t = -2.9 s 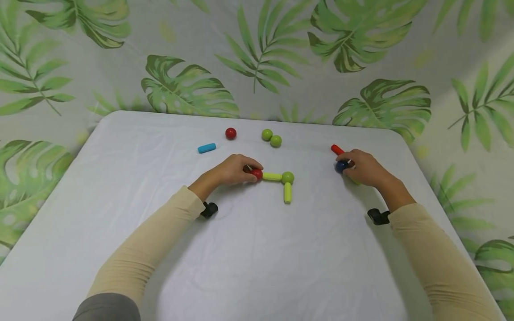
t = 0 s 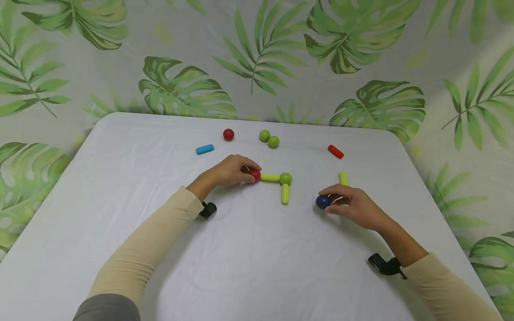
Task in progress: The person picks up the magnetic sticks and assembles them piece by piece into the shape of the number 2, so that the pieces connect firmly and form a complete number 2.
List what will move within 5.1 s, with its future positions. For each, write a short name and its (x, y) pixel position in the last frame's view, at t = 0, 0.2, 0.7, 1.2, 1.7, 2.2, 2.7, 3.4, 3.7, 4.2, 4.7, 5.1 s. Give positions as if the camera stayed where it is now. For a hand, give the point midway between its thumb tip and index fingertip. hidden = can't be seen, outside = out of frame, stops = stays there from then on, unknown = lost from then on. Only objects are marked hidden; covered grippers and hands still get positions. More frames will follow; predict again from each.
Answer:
dark blue ball: (323, 202) (316, 208) (296, 213) (291, 209) (287, 209) (290, 205) (290, 205) (289, 205) (288, 203) (287, 194) stops
red ball: (255, 177) (255, 176) (254, 176) (255, 175) (254, 176) (254, 175) (254, 175) (256, 173) (256, 172) (257, 165) stops
lime green stick: (271, 177) (271, 177) (271, 177) (271, 177) (271, 177) (270, 176) (270, 175) (272, 173) (272, 173) (272, 166) stops
green ball: (286, 179) (286, 179) (286, 179) (286, 179) (286, 179) (285, 175) (285, 175) (287, 175) (287, 174) (286, 167) stops
lime green stick: (285, 194) (285, 194) (285, 194) (285, 194) (285, 194) (287, 189) (287, 189) (287, 188) (287, 187) (286, 179) stops
left hand: (261, 175) (261, 175) (261, 174) (261, 174) (261, 174) (261, 174) (261, 174) (263, 172) (263, 171) (263, 164) stops
right hand: (325, 203) (318, 208) (300, 213) (295, 209) (292, 208) (295, 205) (295, 205) (294, 204) (292, 203) (293, 195) stops

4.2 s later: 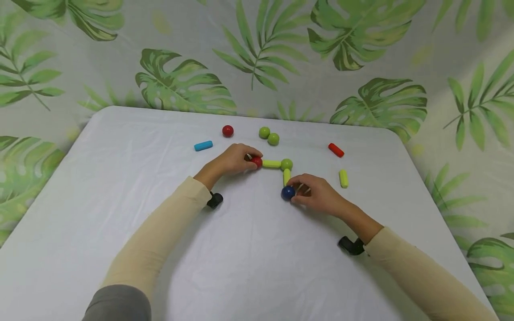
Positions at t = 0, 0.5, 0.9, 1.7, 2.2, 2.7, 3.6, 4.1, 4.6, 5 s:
left hand: (263, 162) (263, 161) (263, 161) (263, 160) (263, 160) (263, 161) (254, 155) (210, 140) (209, 142) (207, 145)

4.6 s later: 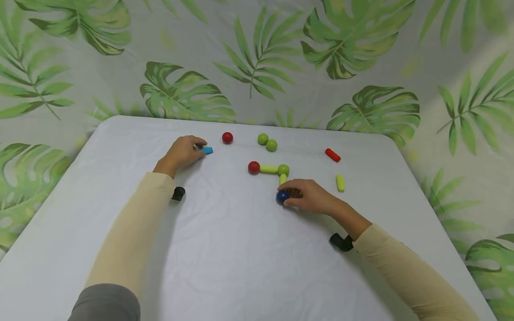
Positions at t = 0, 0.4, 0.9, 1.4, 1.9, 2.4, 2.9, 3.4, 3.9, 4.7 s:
light blue stick: (204, 152) (203, 151) (204, 151) (213, 155) (225, 170) (240, 190) (251, 195) (262, 196) (264, 195) (267, 197)
left hand: (210, 148) (208, 151) (208, 151) (217, 156) (229, 174) (244, 192) (254, 197) (264, 197) (267, 195) (270, 197)

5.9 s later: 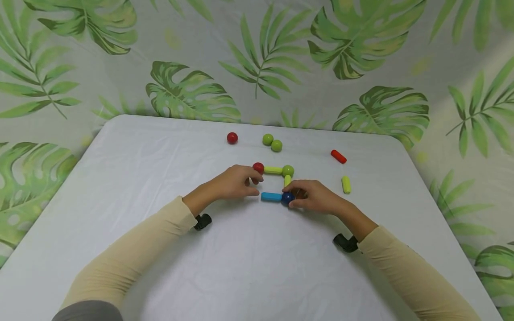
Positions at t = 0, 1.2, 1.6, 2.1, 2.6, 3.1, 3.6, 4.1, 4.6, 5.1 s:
red ball: (232, 138) (232, 138) (232, 138) (233, 138) (232, 142) (231, 143) (227, 144) (216, 148) (213, 162) (204, 170)
left hand: (264, 187) (227, 136) (234, 136) (238, 139) (237, 142) (237, 142) (233, 143) (222, 147) (217, 162) (210, 170)

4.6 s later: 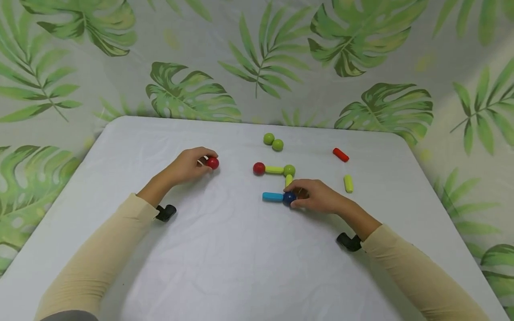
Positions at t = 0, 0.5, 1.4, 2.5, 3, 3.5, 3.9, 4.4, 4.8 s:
red ball: (213, 163) (205, 171) (231, 186) (256, 197) stops
left hand: (217, 163) (210, 171) (236, 186) (260, 197) stops
right hand: (291, 199) (290, 199) (290, 199) (291, 199) (291, 199) (291, 199) (292, 199) (291, 198) (299, 191)

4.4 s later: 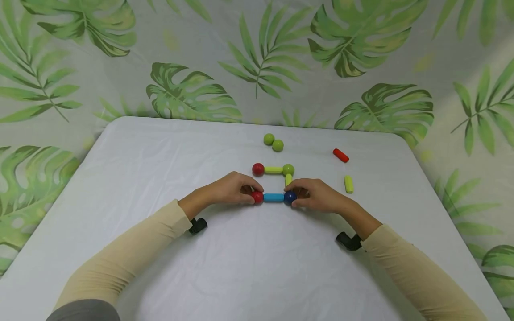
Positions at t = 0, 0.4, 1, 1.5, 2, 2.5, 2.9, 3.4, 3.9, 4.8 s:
red stick: (341, 155) (341, 155) (341, 155) (341, 155) (339, 155) (339, 154) (344, 151) (332, 181) (303, 211) (265, 216)
right hand: (291, 198) (299, 191) (341, 156) (348, 151) (339, 154) (338, 151) (344, 148) (333, 177) (304, 205) (268, 213)

